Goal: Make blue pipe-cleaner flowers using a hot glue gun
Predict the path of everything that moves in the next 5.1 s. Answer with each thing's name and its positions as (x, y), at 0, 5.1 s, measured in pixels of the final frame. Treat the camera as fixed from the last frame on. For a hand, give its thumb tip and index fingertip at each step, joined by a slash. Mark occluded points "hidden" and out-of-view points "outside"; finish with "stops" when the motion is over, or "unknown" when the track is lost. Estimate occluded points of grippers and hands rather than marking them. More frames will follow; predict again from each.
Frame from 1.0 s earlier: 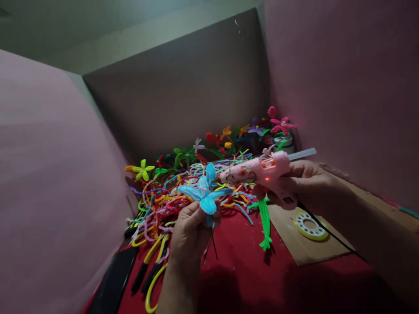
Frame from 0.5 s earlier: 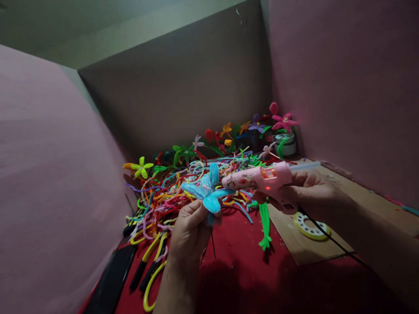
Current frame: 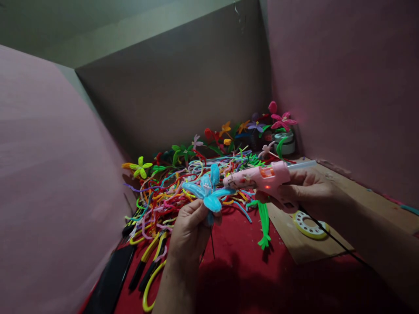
blue pipe-cleaner flower on a wire stem: (209, 193) (188, 187)
pink hot glue gun: (267, 179) (303, 160)
left hand: (210, 206)/(214, 209) (192, 200)/(191, 197)
right hand: (277, 190)/(262, 192) (308, 174)/(295, 170)

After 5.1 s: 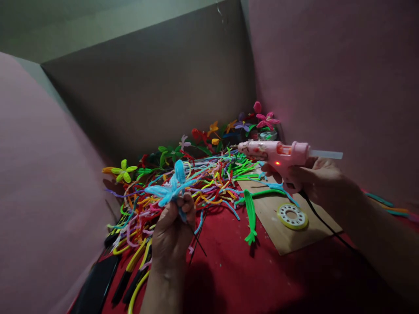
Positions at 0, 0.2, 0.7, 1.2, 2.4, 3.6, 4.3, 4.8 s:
blue pipe-cleaner flower on a wire stem: (174, 189) (179, 189) (184, 187) (194, 204) (200, 192) (209, 196) (209, 196) (209, 201)
pink hot glue gun: (282, 157) (291, 164) (318, 186) (323, 189) stops
left hand: (178, 203)/(177, 200) (182, 203)/(180, 201) (185, 203)/(185, 201) (194, 219)/(196, 219) (202, 202)/(208, 203) (214, 206)/(218, 205) (218, 210)/(221, 212) (214, 213)/(217, 215)
right hand: (286, 170)/(276, 167) (292, 171)/(280, 158) (323, 189)/(316, 172) (254, 194)/(246, 192) unknown

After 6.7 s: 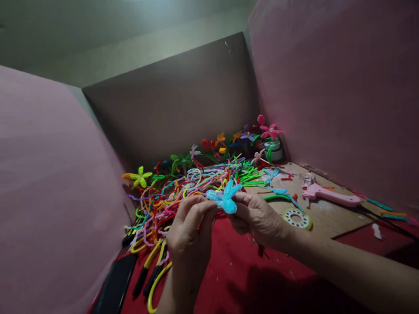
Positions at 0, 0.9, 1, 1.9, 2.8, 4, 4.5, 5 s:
blue pipe-cleaner flower on a wire stem: (225, 199) (222, 196) (224, 195) (225, 200) (233, 206) (233, 197) (231, 198) (236, 194)
left hand: (211, 209)/(217, 209) (223, 207)/(225, 206) (226, 207)/(229, 209) (197, 200)/(193, 193) (227, 207)/(228, 193) (225, 214)/(228, 205) (221, 211)/(226, 198) (237, 209)/(244, 199)
right hand: (229, 202)/(230, 214) (228, 207)/(225, 213) (229, 207)/(226, 214) (231, 204)/(232, 224) (237, 215)/(253, 217) (237, 202)/(244, 216) (237, 203)/(239, 216) (241, 209)/(239, 216)

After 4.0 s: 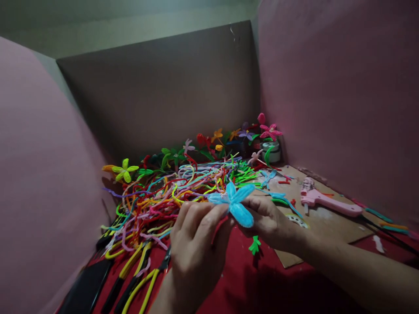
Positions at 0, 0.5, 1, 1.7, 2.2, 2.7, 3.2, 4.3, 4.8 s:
blue pipe-cleaner flower on a wire stem: (232, 202) (231, 204) (236, 198) (238, 189) (233, 190) stops
left hand: (222, 222)/(227, 212) (219, 219)/(226, 204) (237, 217)/(246, 206) (202, 208)/(200, 195) (236, 198)/(237, 191) (237, 200)/(230, 195) (234, 201)/(233, 200) (232, 198)/(229, 200) (234, 200)/(234, 205)
right hand: (237, 208)/(244, 225) (238, 209)/(238, 226) (240, 216)/(238, 225) (241, 194)/(241, 212) (236, 198)/(233, 203) (237, 199)/(234, 201) (236, 200)/(235, 213) (236, 198)/(234, 209) (238, 196)/(237, 203)

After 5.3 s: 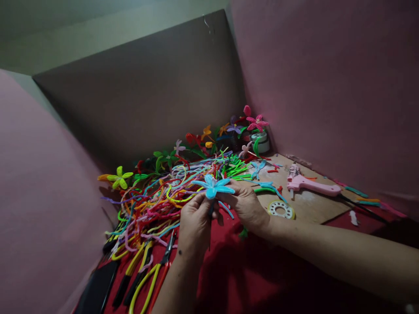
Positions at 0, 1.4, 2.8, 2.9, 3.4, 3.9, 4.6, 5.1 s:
blue pipe-cleaner flower on a wire stem: (213, 188) (186, 186) (184, 188) (186, 187) (190, 188) (193, 188) (198, 189) (203, 191)
yellowish tape roll with white core: (280, 211) (280, 211) (210, 198) (211, 199) (218, 196) (218, 196) (218, 198) hidden
left hand: (214, 195)/(217, 201) (189, 192)/(189, 194) (187, 194)/(187, 193) (187, 195)/(187, 193) (191, 196)/(192, 193) (193, 197)/(193, 194) (199, 196)/(200, 194) (208, 196)/(210, 199)
right hand: (219, 191)/(216, 205) (252, 182)/(248, 184) (206, 207)/(193, 172) (206, 207)/(194, 173) (213, 204)/(205, 173) (212, 205)/(206, 183) (213, 195)/(217, 201) (209, 199)/(214, 206)

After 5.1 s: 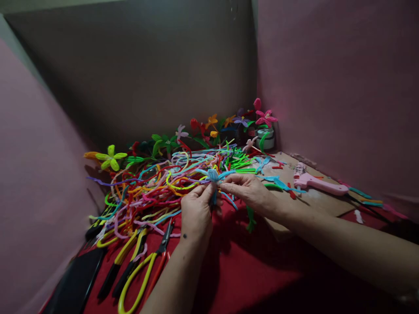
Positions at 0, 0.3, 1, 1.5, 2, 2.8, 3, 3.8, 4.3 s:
blue pipe-cleaner flower on a wire stem: (213, 177) (217, 177) (216, 177) (219, 178) (223, 176) (223, 174) (222, 175) (222, 176) (221, 180)
left hand: (220, 183)/(219, 187) (223, 183)/(221, 188) (219, 181)/(215, 189) (221, 183)/(219, 197) (223, 182)/(222, 188) (223, 188)/(222, 186) (223, 188)/(219, 181) (223, 184)/(222, 185) (224, 189)/(219, 197)
right hand: (221, 185)/(225, 194) (219, 183)/(220, 190) (220, 185)/(217, 186) (222, 185)/(219, 189) (226, 182)/(224, 187) (227, 180)/(224, 184) (226, 182)/(223, 183) (225, 182)/(220, 183) (224, 192)/(223, 189)

